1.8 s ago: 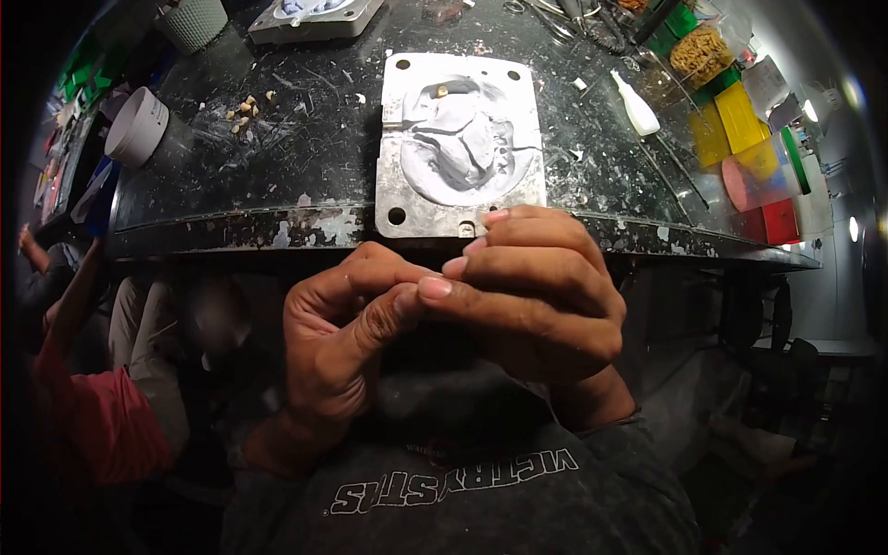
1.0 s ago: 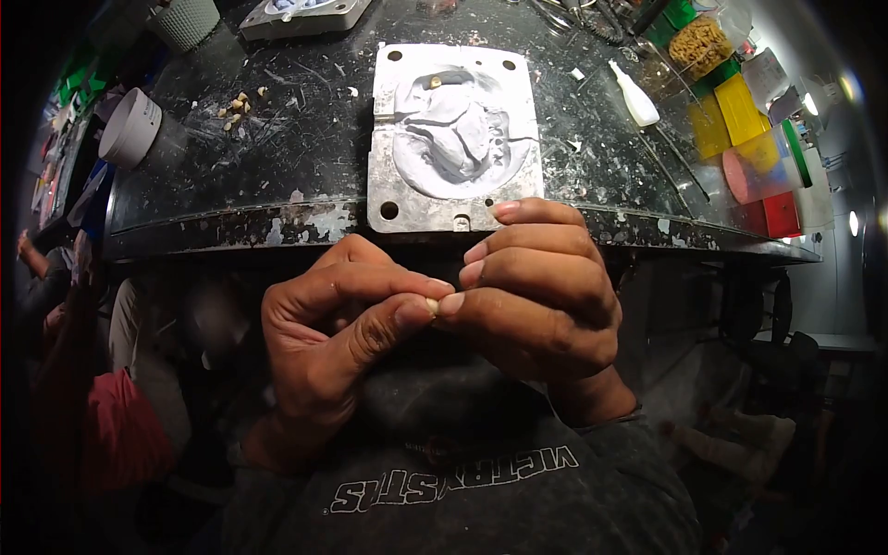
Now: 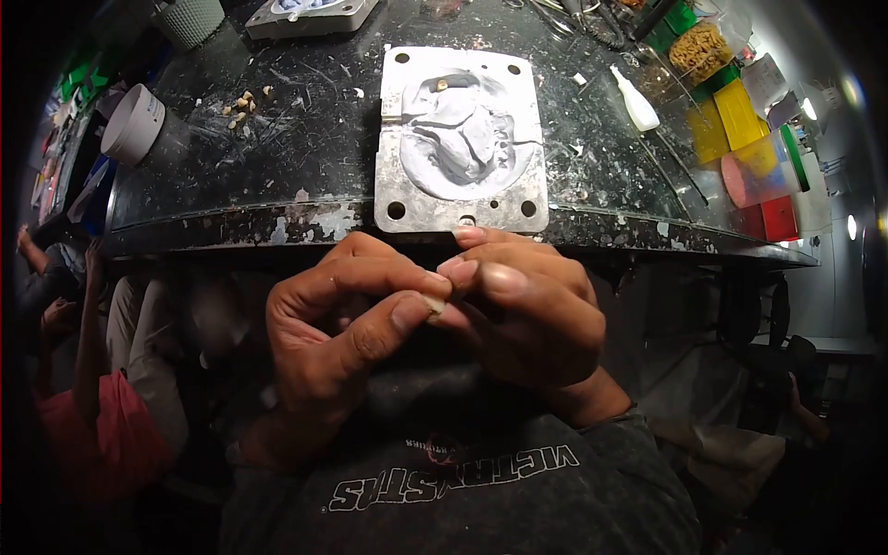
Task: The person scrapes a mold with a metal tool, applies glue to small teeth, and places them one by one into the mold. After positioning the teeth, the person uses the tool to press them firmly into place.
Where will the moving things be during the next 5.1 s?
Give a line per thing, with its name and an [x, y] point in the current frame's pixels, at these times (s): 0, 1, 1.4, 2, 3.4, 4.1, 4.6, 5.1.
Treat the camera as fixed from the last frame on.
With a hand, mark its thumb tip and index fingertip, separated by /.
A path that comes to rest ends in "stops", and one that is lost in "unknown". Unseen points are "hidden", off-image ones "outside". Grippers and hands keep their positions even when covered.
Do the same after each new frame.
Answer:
small ivory denture tooth: [434, 304] [407, 281] [455, 304] [505, 327] [491, 307] [494, 302] [629, 257] [649, 176]
left hand: [420, 307]/[433, 287] [388, 284]/[402, 265] [403, 299]/[428, 296] [500, 331]/[515, 309] [472, 308]/[503, 300] [474, 307]/[507, 288] [488, 409]/[510, 367] [417, 382]/[449, 343]
right hand: [425, 301]/[448, 271] [446, 295]/[447, 280] [451, 309]/[437, 283] [506, 336]/[516, 336] [486, 328]/[537, 332] [505, 311]/[509, 309] [624, 266]/[643, 251] [663, 173]/[659, 164]

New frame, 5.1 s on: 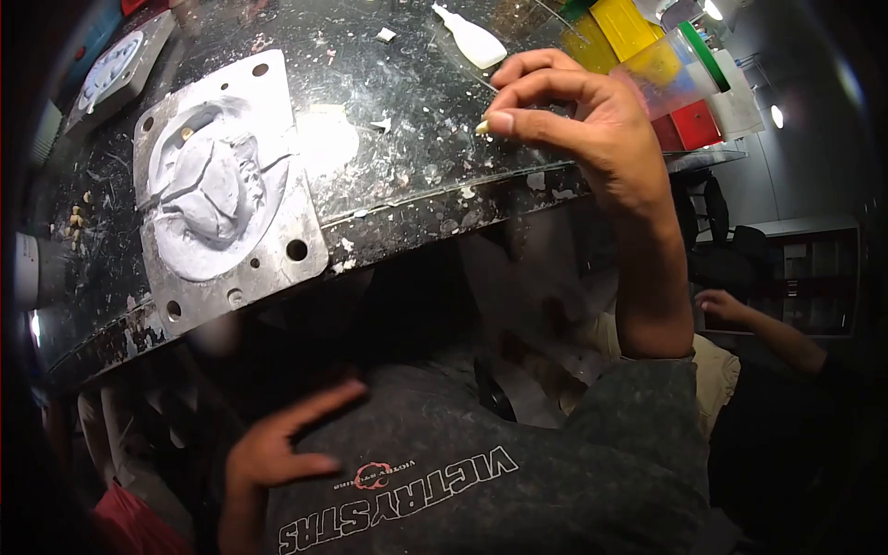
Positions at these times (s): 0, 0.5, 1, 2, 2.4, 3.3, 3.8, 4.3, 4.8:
small ivory denture tooth: [483, 126] [522, 127] [537, 150] [504, 147] [490, 157] [423, 116] [442, 140] [431, 146] [434, 145]
left hand: [301, 439]/[327, 382] [184, 416]/[173, 390] [107, 307]/[98, 250] [103, 305]/[101, 265] [109, 307]/[112, 279] [117, 298]/[121, 272] [122, 293]/[128, 266] [123, 291]/[131, 267] [231, 351]/[126, 223]
right hand: [501, 116]/[497, 106] [536, 119]/[534, 114] [554, 151]/[554, 136] [505, 144]/[505, 131] [505, 155]/[509, 142] [425, 113]/[442, 99] [452, 136]/[459, 120] [442, 138]/[449, 121] [441, 135]/[451, 122]

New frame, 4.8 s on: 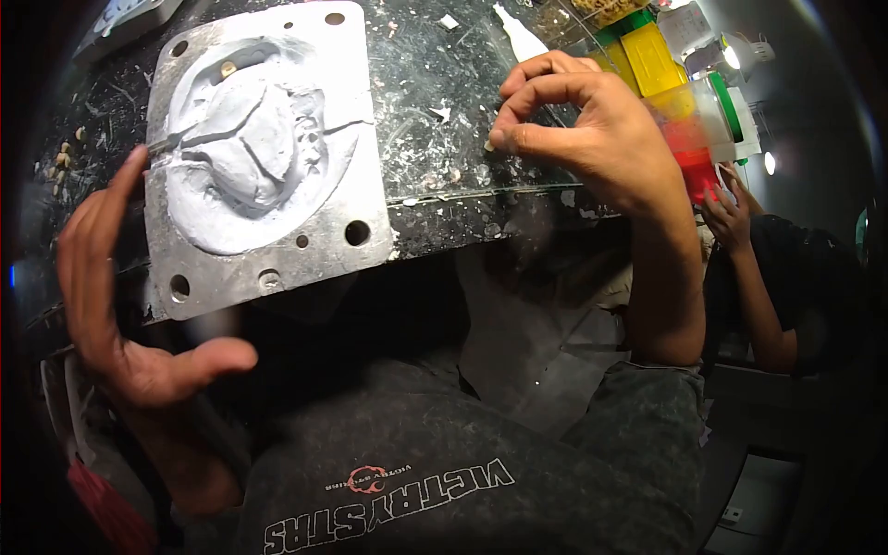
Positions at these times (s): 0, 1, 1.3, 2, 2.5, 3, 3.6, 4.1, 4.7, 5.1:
metal flask with plaster denture mold: [258, 150] [254, 140] [252, 139] [253, 135] [253, 136] [253, 123] [245, 140] [248, 134] [254, 136] [257, 141]
small ivory denture tooth: [488, 144] [259, 33] [214, 70] [219, 69] stops
thin metal dental tool: hidden hidden hidden hidden hidden hidden hidden hidden [563, 123] outside
left hand: [241, 345]/[123, 165] [229, 330]/[132, 154] [227, 325]/[130, 153] [222, 321]/[133, 151] [232, 334]/[134, 150] [221, 312]/[134, 137] [213, 325]/[131, 159] [222, 332]/[125, 142] [277, 310]/[173, 27] [270, 319]/[163, 30]
right hand: [503, 137]/[510, 125] [286, 32]/outside [234, 48]/[200, 37] [221, 56]/[206, 35] [208, 48]/[204, 21] [225, 44]/[214, 14] [220, 55]/[194, 13] outside [587, 147]/[592, 140] outside

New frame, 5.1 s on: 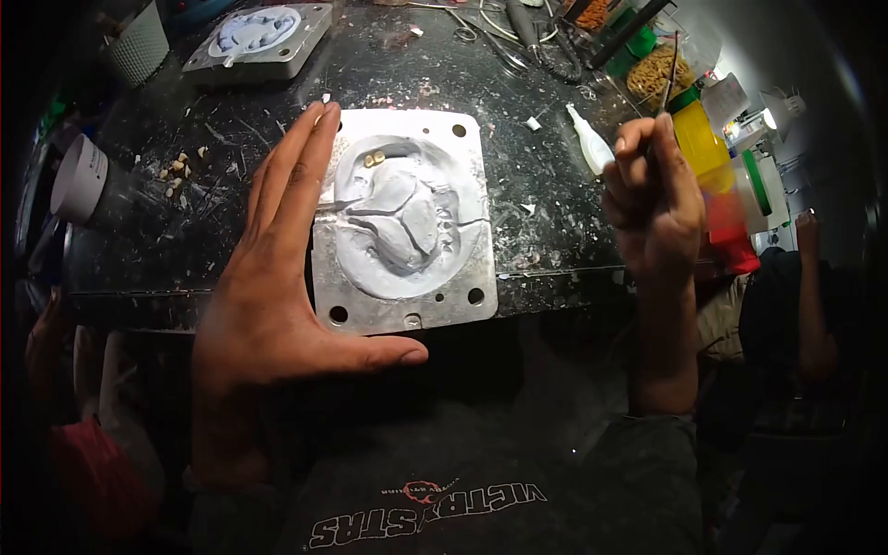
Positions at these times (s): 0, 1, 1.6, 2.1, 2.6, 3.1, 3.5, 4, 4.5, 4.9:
thin metal dental tool: [666, 100] [485, 122] [485, 109] [501, 119] [500, 121] [502, 110] [489, 110] [472, 96] [654, 194] [722, 253]
left hand: [399, 346]/[330, 110] [397, 329]/[330, 109] [395, 323]/[342, 113] [401, 322]/[331, 106] [398, 324]/[334, 108] [399, 320]/[339, 109] [391, 322]/[337, 114] [400, 321]/[346, 97] [417, 345]/[312, 89] [289, 396]/[159, 260]
right hand: [678, 125]/[624, 139] [434, 148]/[418, 129] [426, 143]/[409, 127] [437, 135]/[433, 122] [428, 146]/[424, 130] [434, 137]/[426, 117] [419, 145]/[411, 126] [413, 135]/[406, 126] [696, 106]/[646, 62] [704, 255]/[705, 221]

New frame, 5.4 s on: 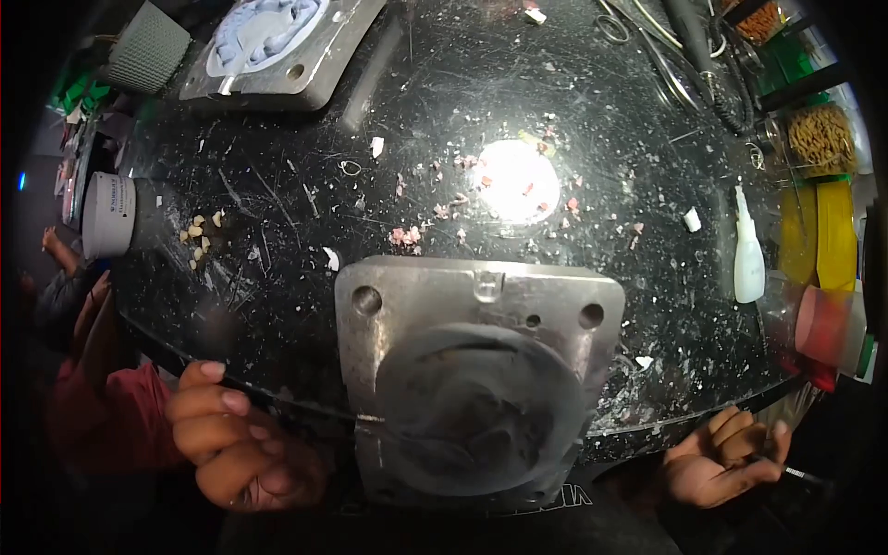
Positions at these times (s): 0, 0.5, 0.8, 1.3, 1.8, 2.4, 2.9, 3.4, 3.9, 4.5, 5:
metal flask with plaster denture mold: [475, 391] [475, 391] [475, 391] [444, 376] [445, 391] [442, 396] [433, 420] [436, 443] [430, 416] [433, 424] [461, 412]
thin metal dental tool: [777, 466] [786, 438] [778, 426] [765, 411] [750, 458] [755, 447] [604, 509] [518, 517] [492, 506] [520, 524] [737, 503]
left hand: [282, 491]/[251, 438] [291, 430]/[258, 407] [377, 456]/[291, 345] [407, 484]/[304, 344] [443, 522]/[246, 339] [433, 454]/[255, 427] [382, 487]/[217, 479] [345, 537]/outside [328, 551]/outside [422, 492]/[347, 543] [433, 483]/[256, 444]
right hand: [765, 478]/[788, 416] [781, 437]/[810, 396] [783, 434]/[798, 386] [781, 428]/[811, 389] [764, 462]/[782, 404] [767, 417]/[779, 367] [586, 540]/[595, 528] [498, 522]/[511, 527] [490, 521]/[504, 534] [463, 518]/[482, 542] [738, 499]/[774, 462]

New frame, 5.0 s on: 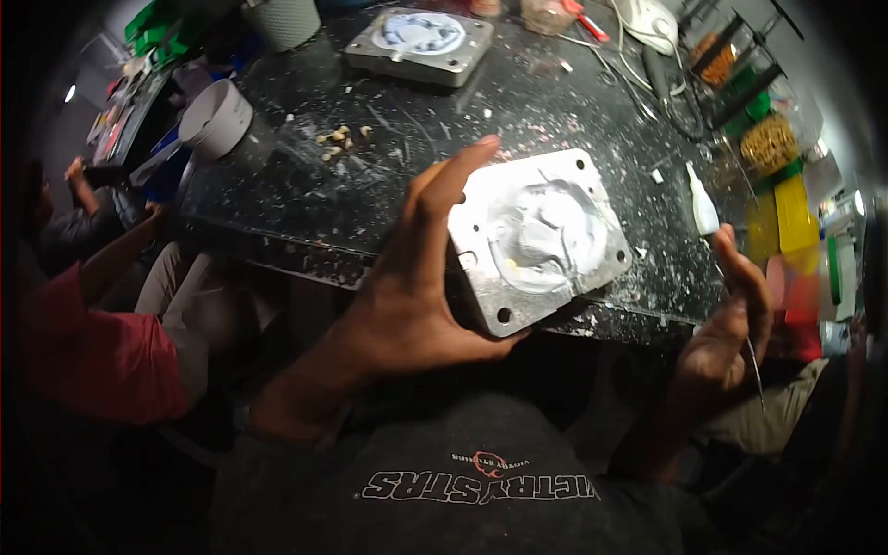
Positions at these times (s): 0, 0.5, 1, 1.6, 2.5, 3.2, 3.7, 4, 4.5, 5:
thin metal dental tool: [744, 326] [685, 210] hidden hidden hidden [675, 216] stops
small ivory denture tooth: [366, 132] [366, 132] [366, 132] [358, 128] hidden [474, 366] hidden hidden hidden hidden
left hand: [509, 322]/[486, 142] [349, 225]/[324, 160] [183, 199]/[189, 197] [250, 189]/[245, 167] [434, 416]/[412, 379] [479, 382]/[484, 360] [484, 388]/[489, 371] [450, 375]/[459, 382] [487, 311]/[483, 115] [493, 309]/[482, 142]
right hand: [736, 296]/[741, 251] [699, 235]/[699, 207] [640, 177]/[650, 146] [344, 124]/[346, 110] [424, 428]/[424, 402] [502, 393]/[519, 377] [494, 385]/[496, 374] [529, 383]/[543, 375] [611, 375]/[628, 353] [622, 290]/[628, 252]

